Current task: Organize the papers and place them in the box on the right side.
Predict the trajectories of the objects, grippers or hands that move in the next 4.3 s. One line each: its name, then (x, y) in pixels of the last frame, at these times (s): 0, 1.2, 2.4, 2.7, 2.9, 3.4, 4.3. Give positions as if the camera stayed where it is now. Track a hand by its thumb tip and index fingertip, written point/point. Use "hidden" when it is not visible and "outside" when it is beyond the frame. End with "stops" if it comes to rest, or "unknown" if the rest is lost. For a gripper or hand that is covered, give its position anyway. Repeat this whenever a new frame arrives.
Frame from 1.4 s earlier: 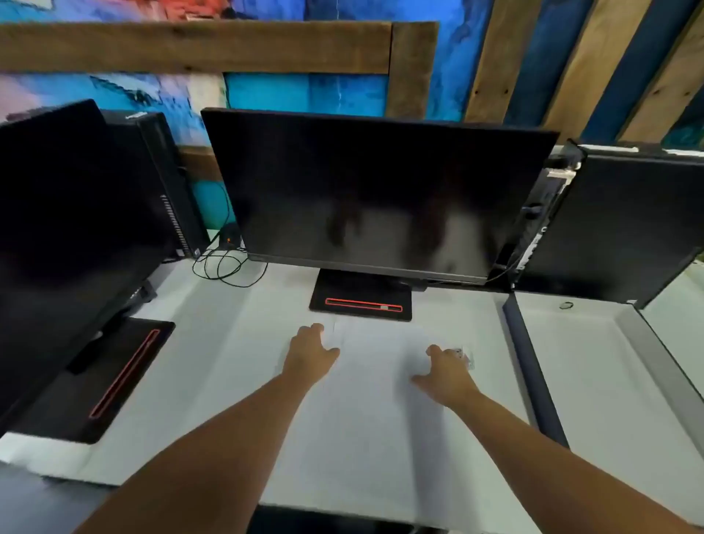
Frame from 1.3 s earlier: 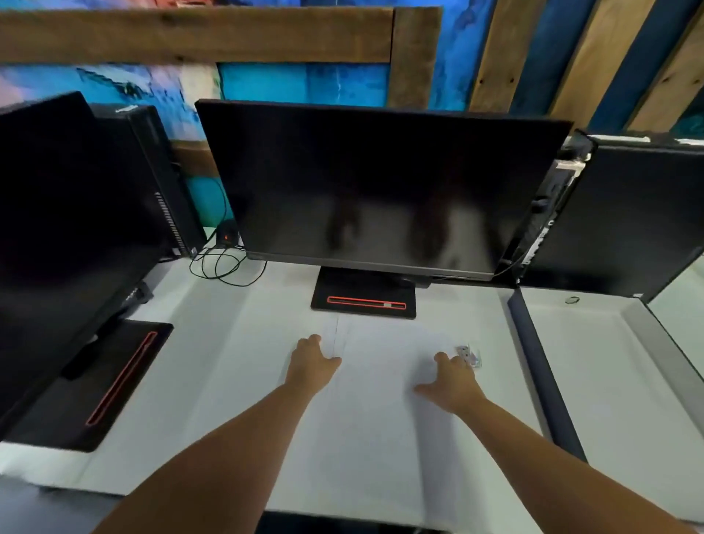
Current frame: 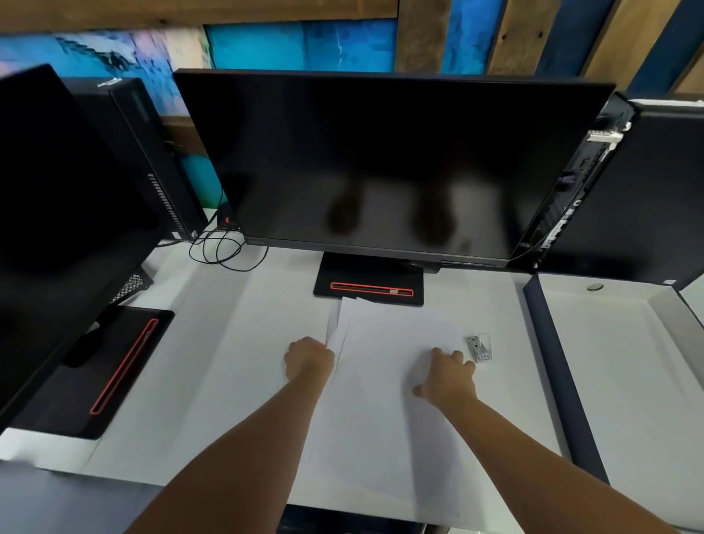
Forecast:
stack of white paper sheets: (385, 402) (384, 399) (379, 366) (379, 358) (382, 340) (383, 344) (386, 346)
left hand: (323, 356)/(327, 361) (349, 346)/(348, 338) (339, 327)/(340, 317) (337, 318)/(341, 310) (345, 308)/(347, 298) (347, 308)/(346, 290) (356, 320)/(346, 304)
right hand: (415, 387)/(435, 359) (415, 389)/(441, 361) (428, 332)/(426, 323) (428, 329)/(424, 319) (426, 320)/(422, 304) (426, 319)/(429, 297) (423, 333)/(425, 318)

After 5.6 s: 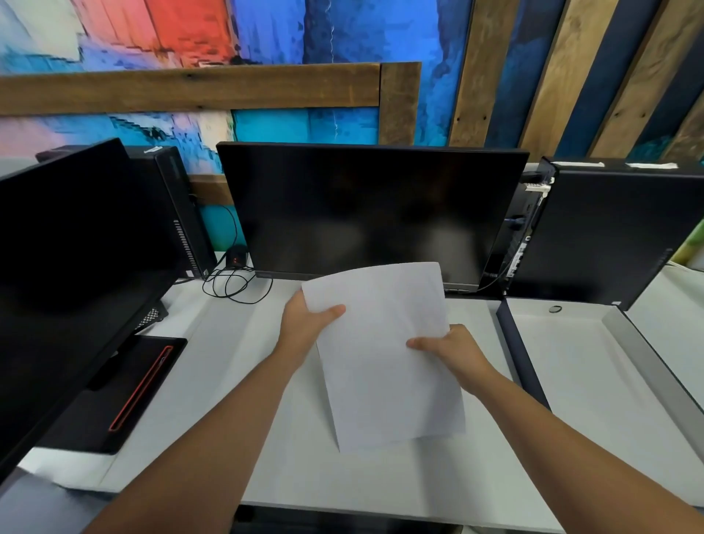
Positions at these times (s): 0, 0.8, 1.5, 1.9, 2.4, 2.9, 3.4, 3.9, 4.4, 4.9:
stack of white paper sheets: (385, 355) (387, 366) (388, 370) (387, 366) (388, 373) (387, 377) (393, 373) (406, 379) (379, 371) (390, 339)
left hand: (345, 307)/(330, 286) (341, 316)/(341, 314) (328, 344)/(326, 332) (329, 351)/(325, 337) (337, 366)/(329, 352) (331, 365)/(325, 353) (325, 360)/(321, 344) (377, 349)/(377, 320) (362, 323)/(364, 320) (347, 319)/(349, 308)
right hand: (406, 345)/(411, 339) (431, 365)/(440, 363) (447, 358)/(447, 344) (443, 360)/(446, 346) (439, 372)/(445, 360) (464, 346)/(458, 345) (478, 320)/(470, 317) (434, 293)/(425, 298) (429, 318)/(433, 320) (437, 320)/(433, 314)

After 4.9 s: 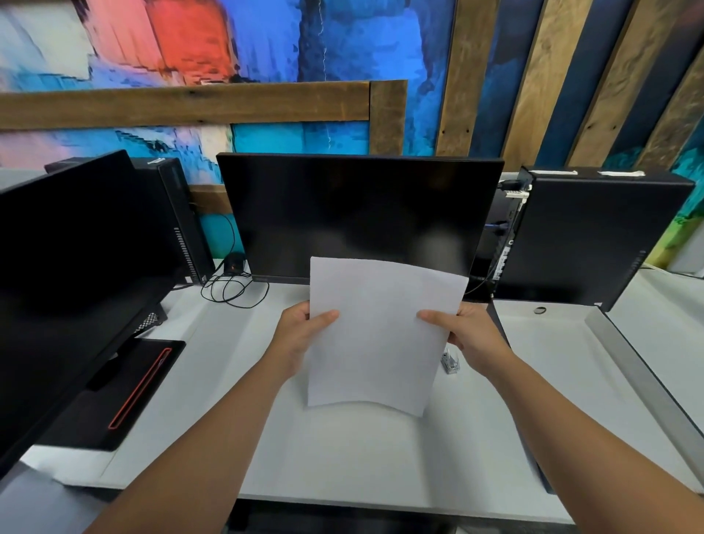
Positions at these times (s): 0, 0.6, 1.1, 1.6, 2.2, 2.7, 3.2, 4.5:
stack of white paper sheets: (378, 334) (382, 348) (379, 350) (378, 352) (369, 378) (362, 375) (364, 369) (364, 364)
left hand: (338, 315)/(340, 305) (353, 328)/(348, 314) (353, 324)/(346, 307) (354, 326)/(346, 314) (325, 299)/(329, 299) (307, 283)/(317, 287) (335, 325)/(335, 318) (342, 336)/(341, 327)
right hand: (421, 315)/(418, 310) (408, 326)/(412, 314) (408, 319)/(411, 306) (406, 319)/(410, 309) (392, 328)/(395, 322) (386, 328)/(389, 324) (387, 327)/(389, 323) (440, 351)/(445, 352)

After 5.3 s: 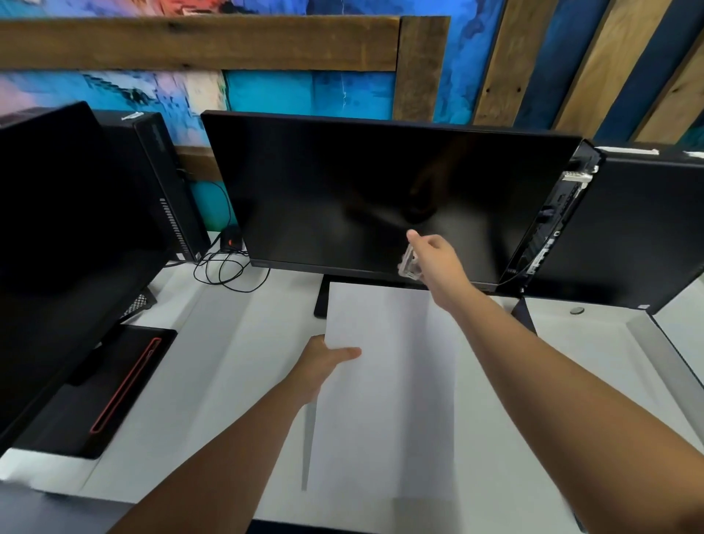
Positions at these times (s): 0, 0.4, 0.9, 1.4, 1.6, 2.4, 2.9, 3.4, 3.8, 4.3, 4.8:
stack of white paper sheets: (385, 388) (385, 391) (381, 392) (376, 392) (377, 392) (379, 399) (381, 399) (380, 404) (381, 403) (380, 398) (374, 398)
small metal hole punch: (410, 263) (362, 261) (344, 272) (337, 278) (338, 278) (343, 284) (368, 280) (385, 286) stops
right hand: (408, 230)/(408, 246) (372, 223)/(359, 246) (351, 232)/(340, 262) (345, 240)/(340, 276) (345, 239)/(340, 274) (344, 241)/(345, 282) (376, 238)/(373, 277) (392, 247)/(386, 280) (396, 250)/(388, 282) (396, 248)/(392, 285) (389, 249)/(395, 286)

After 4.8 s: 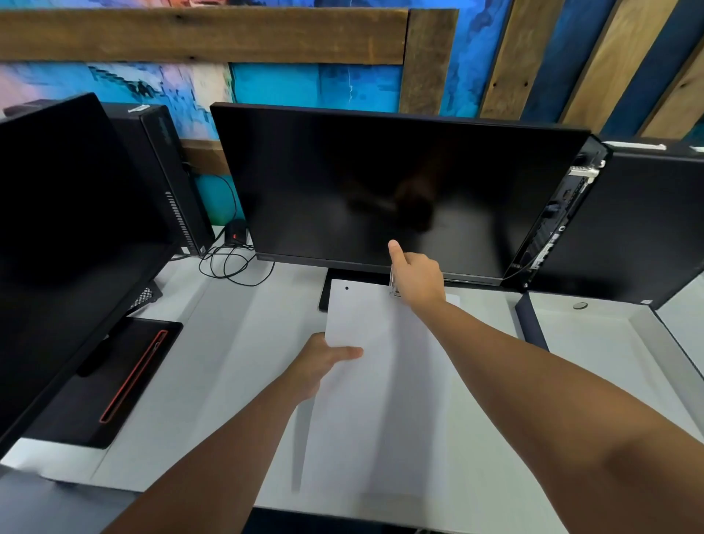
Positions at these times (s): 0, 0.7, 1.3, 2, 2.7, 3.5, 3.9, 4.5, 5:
stack of white paper sheets: (381, 389) (384, 390) (382, 390) (381, 388) (373, 391) (378, 383) (382, 377) (383, 375) (398, 355)
small metal hole punch: (394, 282) (433, 290) (437, 289) (437, 294) (448, 299) (463, 362) (466, 378) (471, 384) (471, 384)
left hand: (365, 352)/(364, 339) (363, 356)/(363, 344) (361, 354)/(359, 343) (360, 353)/(359, 341) (353, 356)/(352, 343) (357, 352)/(357, 338) (360, 346)/(358, 333) (358, 346)/(356, 333) (366, 342)/(364, 318)
right hand: (396, 242)/(401, 279) (437, 252)/(441, 289) (443, 250)/(441, 287) (450, 248)/(445, 284) (455, 263)/(450, 293) (466, 360)/(467, 361) (473, 380)/(474, 379) (446, 309)/(429, 317) (443, 333)/(439, 321)

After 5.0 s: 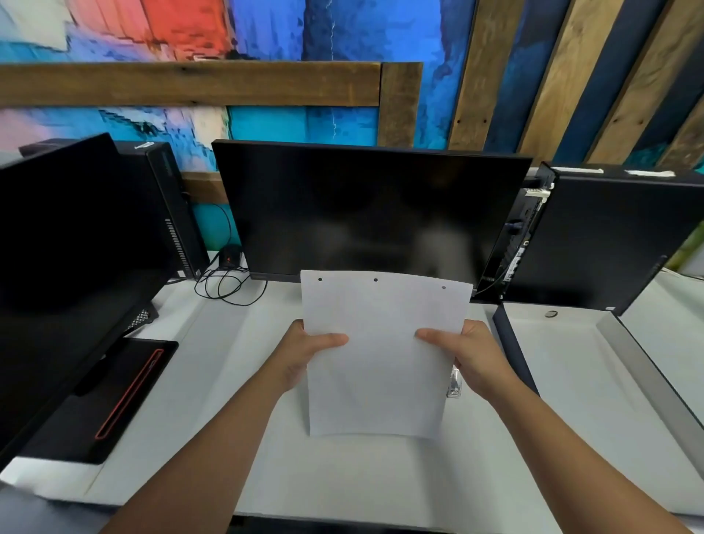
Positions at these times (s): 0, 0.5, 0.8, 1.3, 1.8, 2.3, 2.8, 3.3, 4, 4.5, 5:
stack of white paper sheets: (381, 355) (379, 359) (376, 358) (372, 371) (391, 401) (390, 388) (389, 377) (387, 376) (394, 372) (408, 375) (403, 351)
left hand: (351, 343)/(349, 324) (353, 347)/(348, 325) (351, 355)/(344, 334) (339, 352)/(335, 340) (352, 325)/(350, 298) (347, 332)/(346, 331) (325, 345)/(328, 337) (329, 365)/(329, 353) (344, 326)/(347, 318) (342, 326)/(338, 322) (330, 322)/(327, 306)
right hand: (419, 333)/(416, 323) (416, 337)/(417, 327) (409, 343)/(412, 333) (399, 346)/(401, 343) (395, 363)/(400, 355) (428, 377)/(439, 377) (461, 355)/(463, 359) (457, 360)/(455, 352) (461, 345)/(461, 346) (457, 345)/(454, 351) (458, 348)/(456, 353)

